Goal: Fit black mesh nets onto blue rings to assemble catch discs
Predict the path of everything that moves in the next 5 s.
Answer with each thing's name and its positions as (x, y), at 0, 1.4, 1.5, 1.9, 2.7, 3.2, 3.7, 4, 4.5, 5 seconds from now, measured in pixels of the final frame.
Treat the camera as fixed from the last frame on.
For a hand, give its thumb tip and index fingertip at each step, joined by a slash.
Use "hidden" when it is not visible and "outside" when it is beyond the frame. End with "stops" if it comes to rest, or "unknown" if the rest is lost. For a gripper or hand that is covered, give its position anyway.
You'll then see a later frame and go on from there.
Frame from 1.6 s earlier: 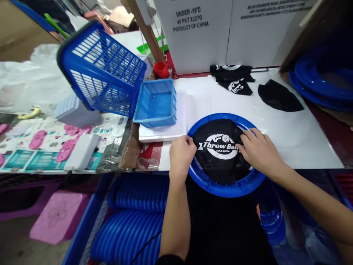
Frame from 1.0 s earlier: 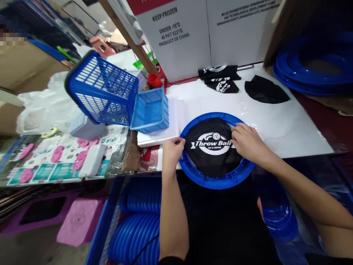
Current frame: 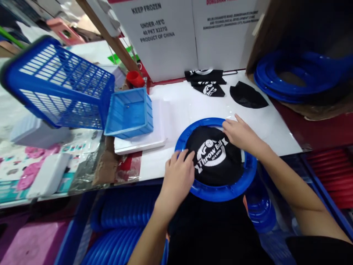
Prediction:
blue plastic ring: (216, 159) (215, 174) (216, 174) (216, 173) (216, 172) (216, 172) (215, 173) (216, 173) (216, 170) (214, 160)
black mesh net with Throw Ball logo: (213, 155) (215, 170) (216, 169) (216, 169) (216, 168) (215, 167) (215, 168) (215, 168) (215, 166) (213, 155)
left hand: (189, 162)/(194, 152) (201, 134)/(203, 136) (201, 135)/(204, 135) (201, 134)/(204, 133) (205, 134)/(208, 135) (206, 131)/(206, 134) (206, 131)/(207, 134) (207, 131)/(208, 134) (207, 137)/(210, 133) (206, 144)/(204, 132)
right hand: (224, 130)/(221, 133) (213, 131)/(215, 134) (214, 131)/(214, 134) (214, 130)/(215, 134) (214, 132)/(217, 134) (214, 131)/(217, 135) (212, 131)/(215, 134) (213, 132)/(215, 135) (217, 129)/(217, 133) (213, 133)/(208, 132)

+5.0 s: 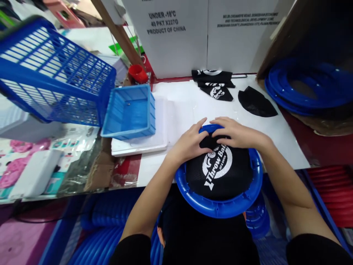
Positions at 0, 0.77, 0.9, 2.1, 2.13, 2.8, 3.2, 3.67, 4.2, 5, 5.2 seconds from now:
blue plastic ring: (219, 171) (219, 175) (219, 174) (218, 172) (218, 173) (216, 172) (216, 173) (217, 173) (216, 173) (214, 160) (214, 155)
black mesh net with Throw Ball logo: (218, 164) (219, 167) (219, 167) (218, 166) (218, 166) (216, 165) (216, 166) (216, 166) (216, 167) (213, 155) (213, 149)
left hand: (211, 152)/(210, 139) (201, 136)/(199, 137) (200, 135)/(199, 137) (198, 134)/(198, 137) (198, 134)/(198, 137) (198, 134)/(197, 136) (198, 133)/(198, 136) (205, 132)/(205, 134) (205, 131)/(205, 134) (197, 131)/(200, 129) (193, 127)/(192, 129)
right hand: (220, 141)/(215, 139) (215, 135)/(214, 135) (214, 134)/(214, 134) (213, 131)/(214, 133) (212, 131)/(214, 132) (210, 129)/(211, 132) (211, 129)/(211, 132) (210, 129)/(211, 132) (212, 130)/(212, 133) (232, 119)/(229, 121) (227, 130)/(229, 130)

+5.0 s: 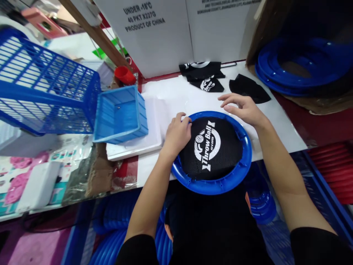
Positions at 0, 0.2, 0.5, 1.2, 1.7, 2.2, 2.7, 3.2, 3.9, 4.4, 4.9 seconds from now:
blue plastic ring: (211, 152) (210, 147) (218, 154) (212, 158) (213, 163) (213, 166) (211, 166) (211, 166) (213, 167) (212, 170) (213, 174)
black mesh net with Throw Ball logo: (209, 147) (208, 142) (216, 149) (210, 153) (210, 158) (210, 160) (208, 160) (209, 160) (210, 161) (210, 165) (210, 170)
left hand: (190, 125)/(193, 123) (186, 121)/(186, 124) (204, 135)/(197, 137) (200, 136)/(198, 128) (198, 135)/(195, 135) (193, 129)/(193, 132) (192, 126)/(193, 129) (191, 127)/(192, 130) (197, 129)/(198, 128) (201, 141)/(204, 137) (203, 138)/(201, 142)
right hand: (222, 108)/(220, 111) (220, 120)/(222, 120) (216, 130)/(213, 124) (216, 135)/(207, 125) (213, 132)/(215, 129) (211, 123)/(213, 126) (211, 123)/(214, 125) (212, 123)/(214, 125) (213, 124)/(215, 126) (210, 140)/(202, 138) (208, 140)/(199, 139)

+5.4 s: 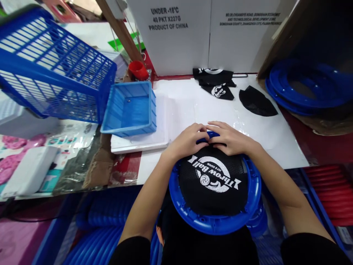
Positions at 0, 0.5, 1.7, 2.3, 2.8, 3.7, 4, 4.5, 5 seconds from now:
blue plastic ring: (215, 182) (215, 184) (214, 183) (214, 183) (213, 168) (220, 165) (222, 173) stops
black mesh net with Throw Ball logo: (213, 176) (213, 178) (212, 177) (212, 176) (211, 162) (218, 160) (221, 168) stops
left hand: (206, 143)/(208, 143) (207, 140)/(205, 141) (203, 137)/(205, 137) (201, 137)/(205, 139) (199, 134)/(198, 137) (199, 154)/(198, 147) (204, 159)/(206, 146) (204, 148)/(203, 148) (199, 143)/(201, 146)
right hand: (215, 144)/(208, 146) (211, 141)/(212, 141) (211, 136)/(211, 138) (211, 137)/(210, 138) (230, 121)/(229, 122) (226, 144)/(216, 124) (227, 147)/(218, 138) (221, 142)/(218, 140) (219, 142)/(219, 140)

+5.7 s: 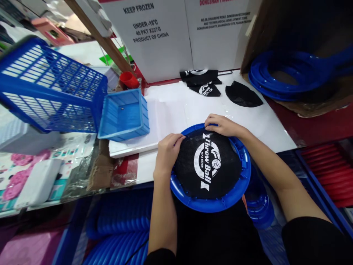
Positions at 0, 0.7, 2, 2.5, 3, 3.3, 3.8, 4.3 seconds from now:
left hand: (183, 136)/(186, 138) (178, 139)/(182, 134) stops

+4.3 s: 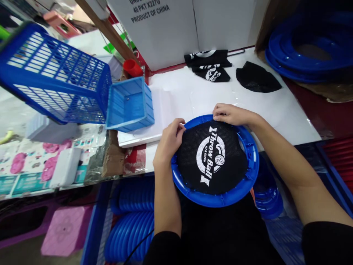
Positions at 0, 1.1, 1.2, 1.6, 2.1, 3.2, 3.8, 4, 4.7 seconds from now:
left hand: (183, 128)/(186, 125) (185, 137)/(188, 135) (186, 138)/(189, 134) (195, 140)/(194, 133) (196, 131)/(195, 131) (194, 126)/(194, 120) (194, 126)/(195, 124) (194, 126)/(195, 125) (199, 121)/(202, 125)
right hand: (212, 119)/(215, 121) (211, 126)/(206, 127) (211, 128)/(203, 128) (213, 129)/(203, 130) (207, 127)/(208, 128) (205, 121)/(206, 124) (206, 120)/(206, 124) (205, 120)/(205, 124) (203, 118)/(205, 121)

